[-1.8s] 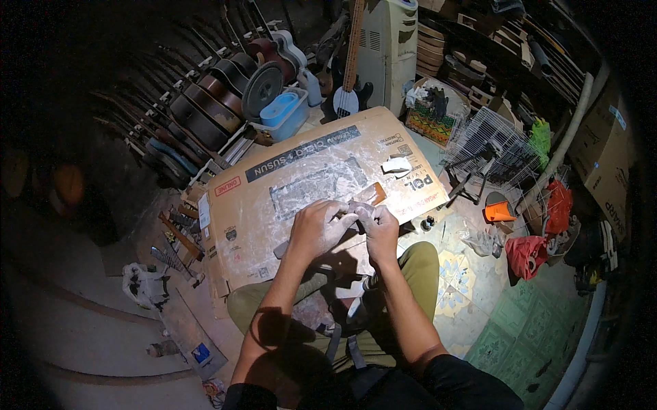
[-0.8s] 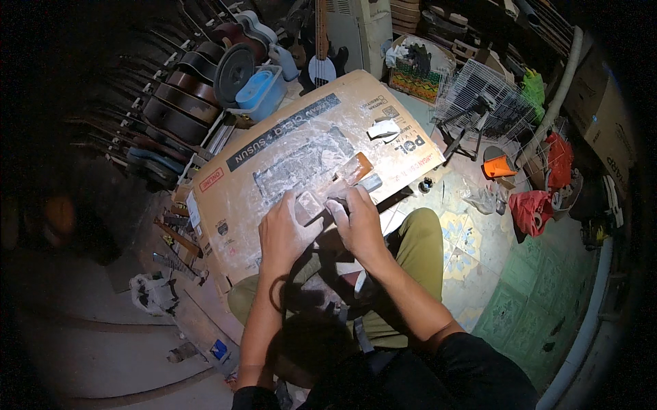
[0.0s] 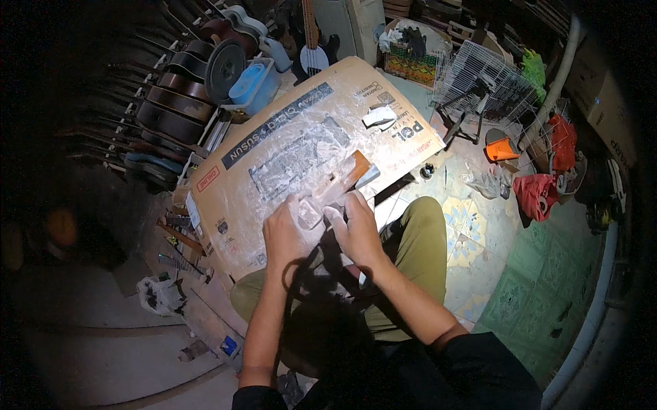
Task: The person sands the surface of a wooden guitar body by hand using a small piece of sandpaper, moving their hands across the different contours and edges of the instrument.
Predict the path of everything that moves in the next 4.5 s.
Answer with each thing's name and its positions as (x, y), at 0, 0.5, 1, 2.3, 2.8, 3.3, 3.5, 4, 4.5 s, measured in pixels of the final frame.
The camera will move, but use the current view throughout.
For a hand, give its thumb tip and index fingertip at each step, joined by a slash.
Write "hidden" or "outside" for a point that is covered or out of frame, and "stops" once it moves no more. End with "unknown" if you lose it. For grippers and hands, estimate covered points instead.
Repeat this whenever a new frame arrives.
wooden guitar body: (328, 193) (325, 192) (327, 197) (326, 207) stops
small grey sandpaper sheet: (333, 211) (332, 208) (334, 206) (365, 195) (359, 196) (348, 207) (358, 196) (347, 205) (345, 200)
left hand: (318, 215)/(305, 193) (317, 212)/(305, 189) (321, 212)/(309, 193) (334, 227)/(321, 203) (334, 221)/(318, 195) (331, 224)/(315, 196) (333, 222)/(317, 196) stops
right hand: (325, 206)/(332, 199) (327, 210)/(333, 201) (329, 201)/(334, 195) (356, 195)/(365, 195) (349, 199)/(359, 198) (341, 208)/(351, 206) (351, 197)/(360, 195) (343, 202)/(349, 198) (345, 202)/(351, 200)

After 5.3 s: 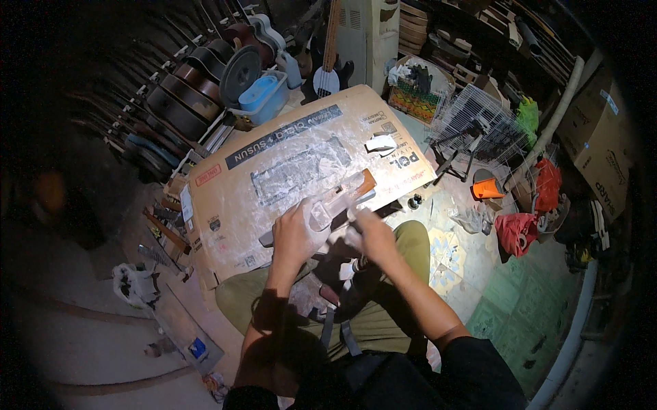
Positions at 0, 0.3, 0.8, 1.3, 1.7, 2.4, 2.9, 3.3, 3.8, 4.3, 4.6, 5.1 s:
wooden guitar body: (327, 210) (322, 206) (311, 179) (292, 182) (298, 181) (308, 184) (305, 184) (302, 186) (307, 192) (306, 195) (294, 191) (275, 215)
small grey sandpaper sheet: (354, 232) (339, 236) (344, 253) (340, 259) (341, 261) (343, 263) (346, 267) (346, 267) (348, 267) (344, 263) (347, 259) (345, 257)
left hand: (326, 222)/(318, 200) (319, 220)/(308, 199) (292, 178)/(270, 155) (247, 158)/(246, 157) (262, 149)/(262, 156) (279, 172)/(268, 161) (293, 184)/(282, 175) (293, 182)/(281, 164) (308, 194)/(287, 181) (301, 209)/(278, 193) (274, 191)/(273, 174) (307, 205)/(294, 179)
right hand: (350, 235)/(347, 199) (338, 235)/(334, 199) (339, 258)/(343, 245) (335, 265)/(339, 255) (337, 264)/(340, 256) (339, 265)/(342, 257) (342, 266)/(347, 260) (343, 267)/(349, 262) (343, 267)/(349, 263) (334, 271)/(344, 256) (339, 267)/(350, 255) (337, 265)/(345, 255)

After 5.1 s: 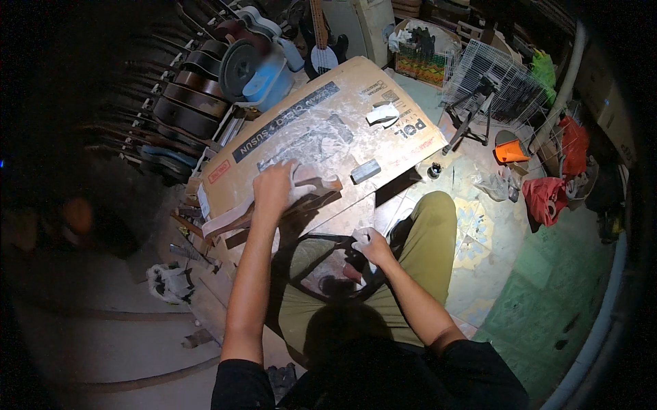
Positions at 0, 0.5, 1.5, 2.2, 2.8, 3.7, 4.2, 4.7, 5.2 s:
small grey sandpaper sheet: (361, 236) (371, 183) (332, 149) (305, 139) (292, 141) (302, 145) (303, 147) (309, 142) (309, 140)
grey rectangular sanding block: (364, 171) (364, 171) hidden hidden (355, 159) (314, 161) (312, 164) (317, 162) (314, 147)
left hand: (309, 188)/(294, 163) (317, 166)/(315, 156) (333, 163)/(329, 140) (304, 149)/(301, 134) (290, 152)/(288, 133) (296, 154)/(291, 137) (297, 156)/(294, 138) (296, 152)/(291, 136) (300, 151)/(291, 138)
right hand: (353, 244)/(361, 233) (358, 192)/(361, 178) (329, 146)/(325, 154) (357, 174)/(358, 162) (353, 166)/(364, 158) (310, 143)/(313, 127) (308, 144)/(309, 131) (317, 139)/(313, 134) (308, 149)/(311, 129)

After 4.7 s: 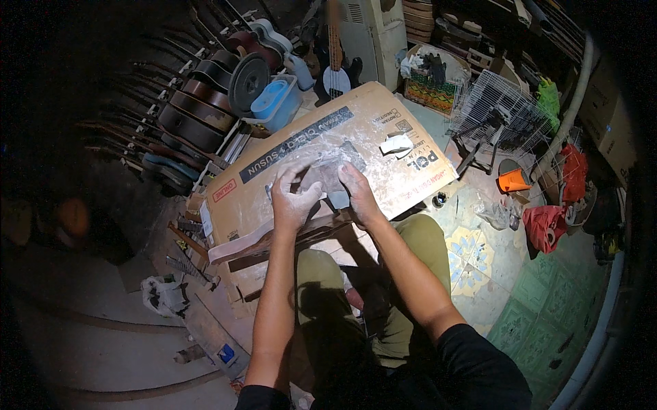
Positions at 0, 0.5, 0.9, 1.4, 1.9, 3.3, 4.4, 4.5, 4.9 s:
small grey sandpaper sheet: (328, 172) (329, 170) (333, 174) (359, 211) (352, 220) (361, 219) (359, 215) (362, 210) (353, 218)
grey rectangular sanding block: (338, 195) (339, 182) (342, 184) (361, 212) (354, 222) (365, 219) (362, 216) (365, 212) (355, 219)
left hand: (315, 183)/(311, 165) (320, 182)/(310, 167) (323, 187)/(316, 170) (323, 219)/(307, 200) (307, 218)/(306, 203) (307, 216)/(312, 202) (302, 216)/(309, 202) (303, 215)/(310, 201) (309, 211)/(305, 198)
right hand: (337, 170)/(331, 162) (328, 181)/(332, 159) (331, 190)/(337, 165) (356, 214)/(364, 201) (354, 220)/(359, 207) (358, 220)/(363, 204) (358, 221)/(364, 205) (360, 218)/(367, 203) (351, 222)/(363, 210)

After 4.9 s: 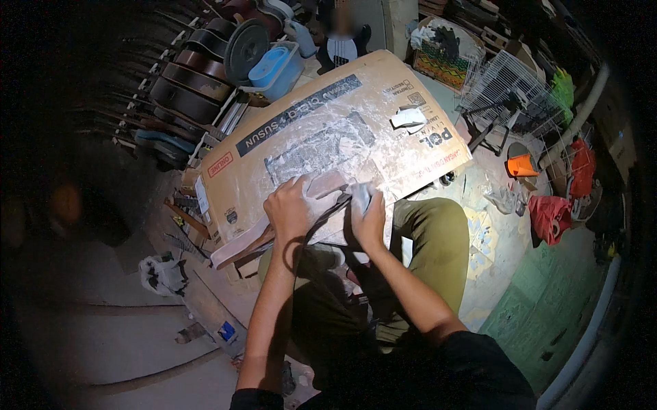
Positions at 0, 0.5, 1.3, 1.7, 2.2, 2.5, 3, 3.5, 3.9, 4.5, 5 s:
left hand: (313, 190)/(309, 175) (317, 190)/(302, 176) (325, 198)/(303, 184) (320, 200)/(302, 186) (321, 200)/(304, 186) (317, 198)/(301, 186) (323, 198)/(306, 185) (322, 199)/(304, 185) (320, 198)/(302, 186) (307, 198)/(309, 183) (298, 197)/(303, 183)
right hand: (358, 200)/(372, 188) (354, 199)/(371, 194) (359, 200)/(365, 184) (361, 201)/(367, 185) (360, 201)/(366, 187) (358, 205)/(365, 189) (359, 201)/(366, 184) (360, 201)/(369, 183) (360, 204)/(367, 189) (354, 204)/(360, 183) (355, 205)/(359, 184)

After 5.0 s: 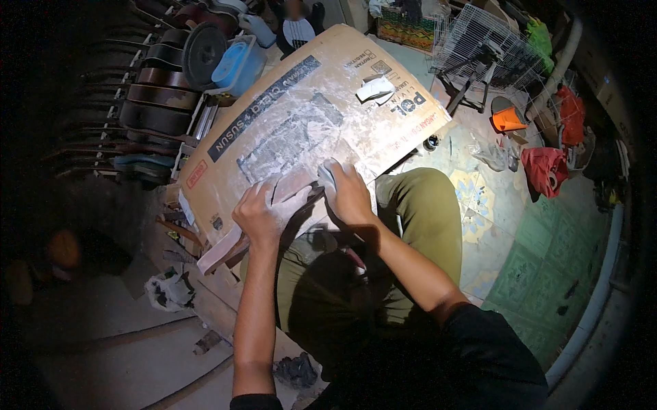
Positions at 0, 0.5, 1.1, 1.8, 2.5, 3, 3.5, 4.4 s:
small grey sandpaper sheet: (325, 176) (331, 172) (333, 185) (333, 188) (327, 180) (328, 178) (337, 169) (352, 177)
grey rectangular sanding block: (327, 178) (334, 174) (335, 187) (335, 189) (329, 181) (331, 179) (339, 170) (354, 178)
left hand: (268, 195)/(271, 179) (296, 189)/(274, 181) (295, 193)/(279, 180) (274, 196)/(273, 182) (292, 190)/(274, 179) (269, 194)/(273, 178) (273, 193)/(276, 177) (294, 187)/(272, 176)
right hand: (331, 190)/(330, 168) (335, 190)/(334, 164) (339, 190)/(338, 171) (335, 189)/(333, 169) (333, 190)/(330, 166) (335, 188)/(333, 168) (337, 179)/(337, 159) (347, 179)/(355, 162)

